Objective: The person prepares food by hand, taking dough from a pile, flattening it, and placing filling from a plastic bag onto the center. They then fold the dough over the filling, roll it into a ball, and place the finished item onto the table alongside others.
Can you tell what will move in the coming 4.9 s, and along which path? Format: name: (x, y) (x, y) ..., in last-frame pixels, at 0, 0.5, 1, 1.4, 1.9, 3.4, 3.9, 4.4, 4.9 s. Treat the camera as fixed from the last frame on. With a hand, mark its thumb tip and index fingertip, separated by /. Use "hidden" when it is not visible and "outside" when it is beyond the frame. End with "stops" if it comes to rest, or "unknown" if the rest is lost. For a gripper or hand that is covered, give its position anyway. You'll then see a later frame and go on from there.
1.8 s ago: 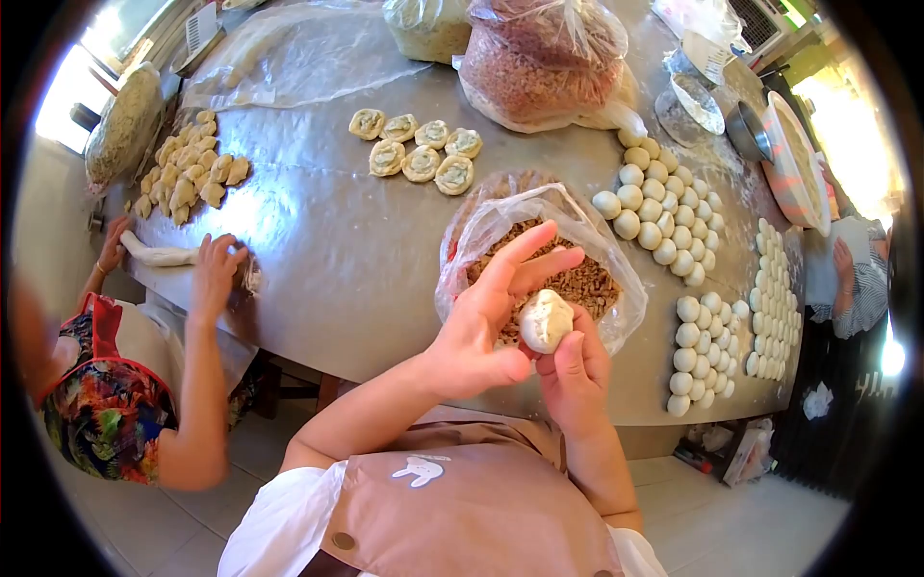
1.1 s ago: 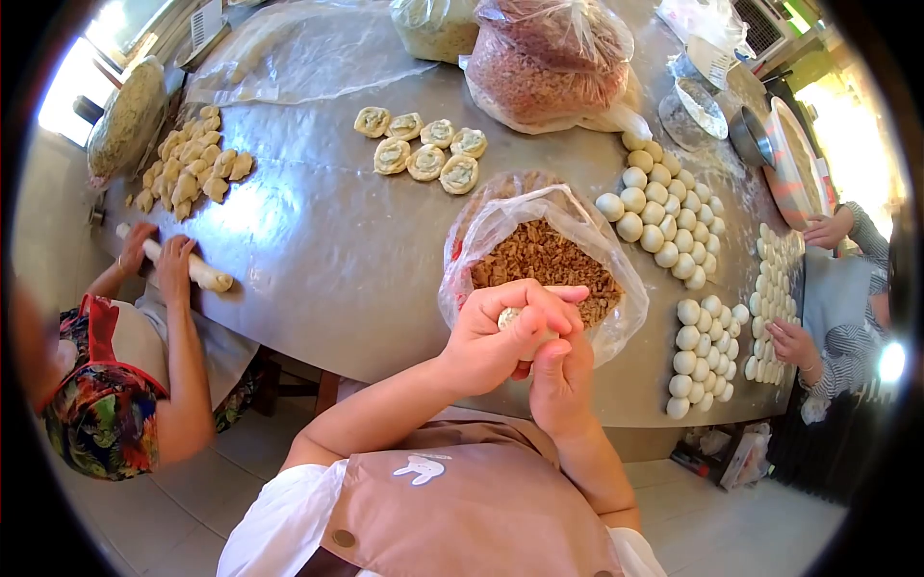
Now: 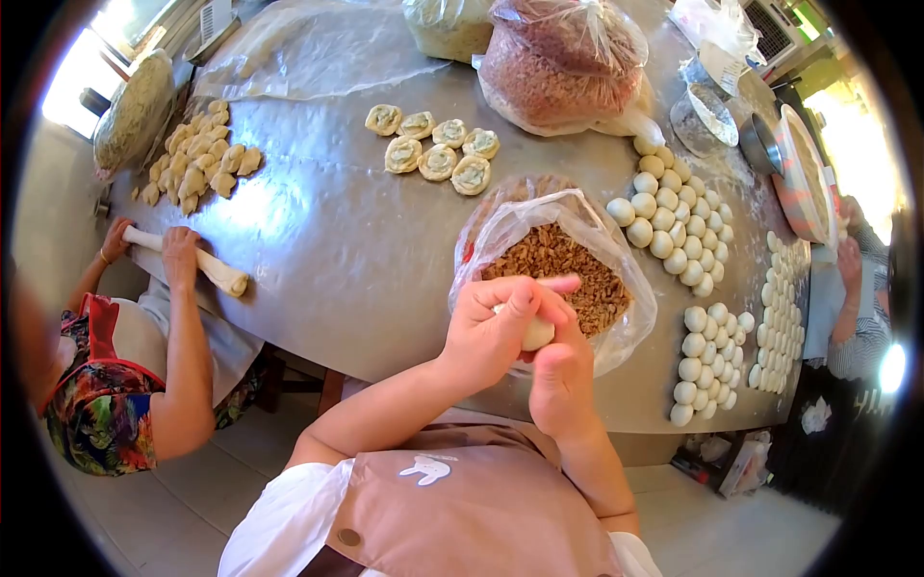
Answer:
white filled dough ball: (530, 329) (538, 316) (563, 324) (709, 325) hidden (733, 302) stops
round dough piece with filling: (384, 120) (384, 120) (384, 120) (384, 120) (384, 120) (383, 118) (349, 158) (533, 325) (546, 315)
left hand: (532, 297)/(566, 319) (529, 277)/(569, 298) (580, 305)/(596, 285) (531, 318)/(553, 270) (507, 319)/(515, 290) (384, 122)/(358, 121) (346, 141)/(350, 138) (544, 315)/(562, 306) (558, 311)/(570, 295)
right hand: (568, 350)/(527, 304) (565, 324)/(534, 298) (623, 294)/(549, 296) (731, 320)/(706, 309) (746, 296)/(746, 308) (675, 363)/(686, 346) (580, 283)/(591, 259) (562, 283)/(582, 263) (577, 307)/(582, 292)

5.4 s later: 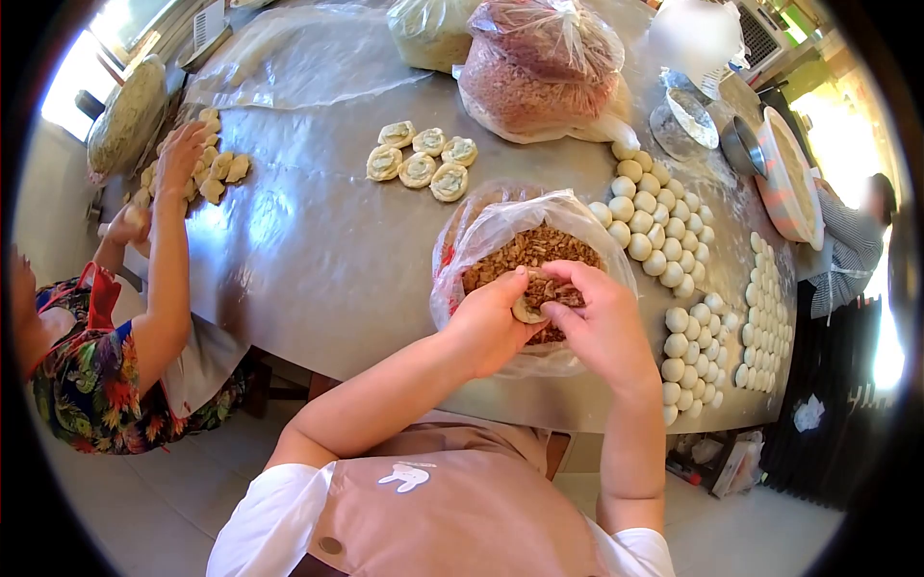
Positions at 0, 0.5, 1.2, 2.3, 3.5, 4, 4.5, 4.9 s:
round dough piece with filling: (531, 300) (523, 287) (538, 300) hidden hidden (542, 329) (551, 334) (534, 333)
left hand: (521, 268)/(550, 265) (527, 271)/(540, 264) (545, 297)/(564, 285) (569, 310)/(579, 274) (566, 380)/(598, 316) (539, 343)/(540, 325) (558, 314)/(568, 329) (503, 242)/(509, 309)
right hand: (547, 305)/(550, 271) (567, 286)/(569, 271) (511, 337)/(546, 271) (572, 287)/(542, 266) (569, 313)/(595, 248) (529, 334)/(545, 317) (669, 335)/(677, 329) (618, 343)/(632, 322)

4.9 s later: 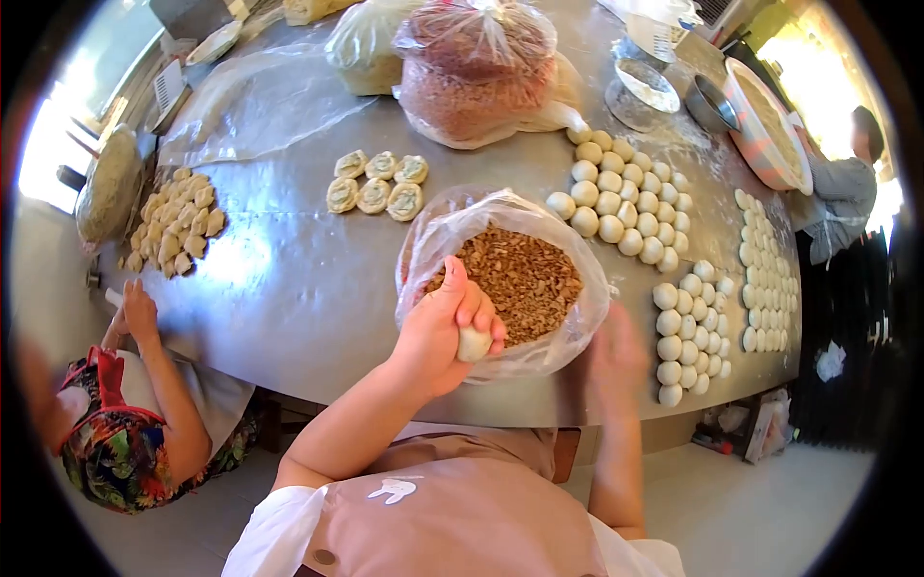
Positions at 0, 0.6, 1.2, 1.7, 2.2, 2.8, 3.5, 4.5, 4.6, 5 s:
round dough piece with filling: (472, 342) (466, 325) (505, 339) (746, 326) hidden hidden hidden hidden hidden hidden
round dough piece with filling: (342, 195) (342, 195) (342, 195) (342, 195) (342, 195) (342, 195) (320, 255) (483, 304) (483, 304) (474, 298)
left hand: (442, 255)/(458, 320) (452, 285)/(500, 290) (467, 294)/(529, 295) (458, 304)/(490, 279) (451, 327)/(473, 310) (334, 220)/(311, 217) (312, 235)/(324, 226) (467, 275)/(499, 268) (470, 280)/(500, 270) (465, 275)/(485, 268)
right hand: (597, 332)/(609, 309) (476, 342)/(482, 294) (511, 330)/(497, 312) (754, 315)/(750, 324) (741, 288)/(736, 304) (707, 309)/(693, 301) (506, 299)/(524, 264) (495, 305)/(488, 274) (496, 306)/(490, 276) (517, 290)/(523, 261)

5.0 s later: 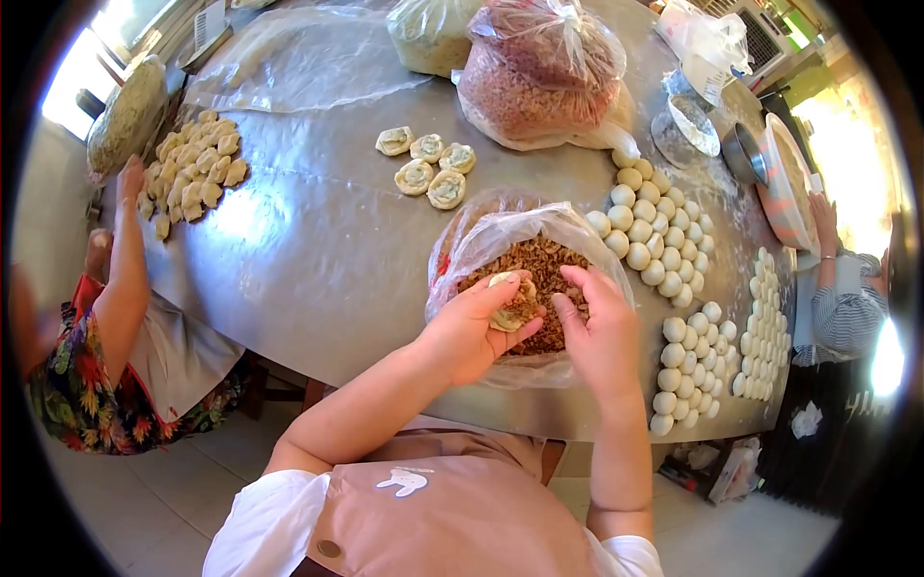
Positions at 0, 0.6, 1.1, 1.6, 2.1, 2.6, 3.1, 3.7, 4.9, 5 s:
round dough piece with filling: (513, 301) (528, 315) (528, 307) (551, 322) (561, 341) (555, 342) (563, 341) (539, 358) (543, 318) (517, 329)
left hand: (510, 278)/(529, 273) (535, 311)/(551, 303) (539, 319)/(556, 294) (542, 311)/(563, 297) (552, 372)/(540, 262) (544, 410)/(574, 326) (548, 399)/(577, 331) (545, 376)/(539, 359) (478, 260)/(552, 258) (502, 278)/(548, 277)
right hand: (558, 302)/(569, 274) (504, 358)/(541, 289) (540, 310)/(539, 289) (594, 315)/(562, 263) (550, 308)/(561, 278) (537, 317)/(576, 258) (601, 287)/(595, 253) (558, 347)/(572, 339) (539, 332)/(543, 302) (540, 336)/(519, 309)

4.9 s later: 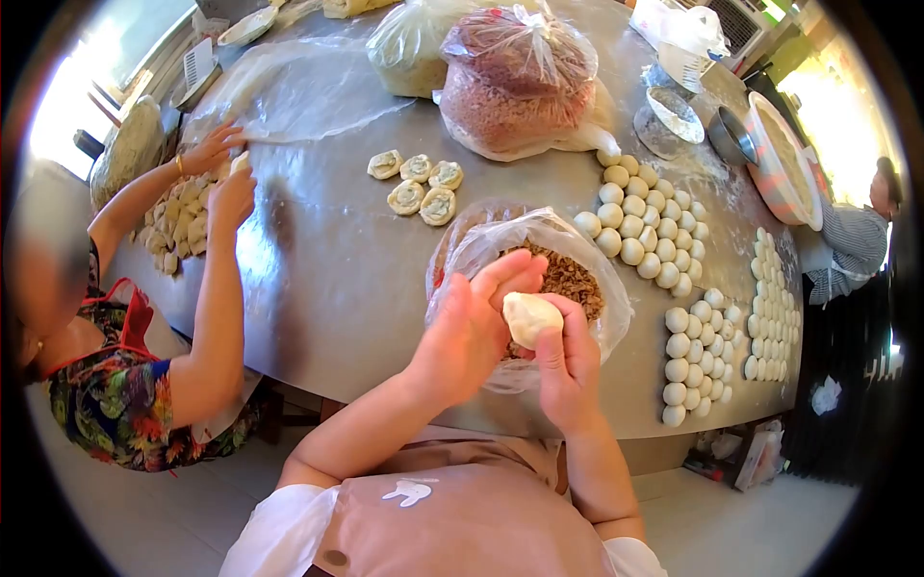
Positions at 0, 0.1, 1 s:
round dough piece with filling: (531, 319) (506, 331) (727, 363)
left hand: (460, 269)/(535, 261) (484, 284)/(533, 279) (532, 313)/(557, 307)
right hand: (527, 332)/(531, 304) (528, 336)/(509, 313) (743, 359)/(729, 348)

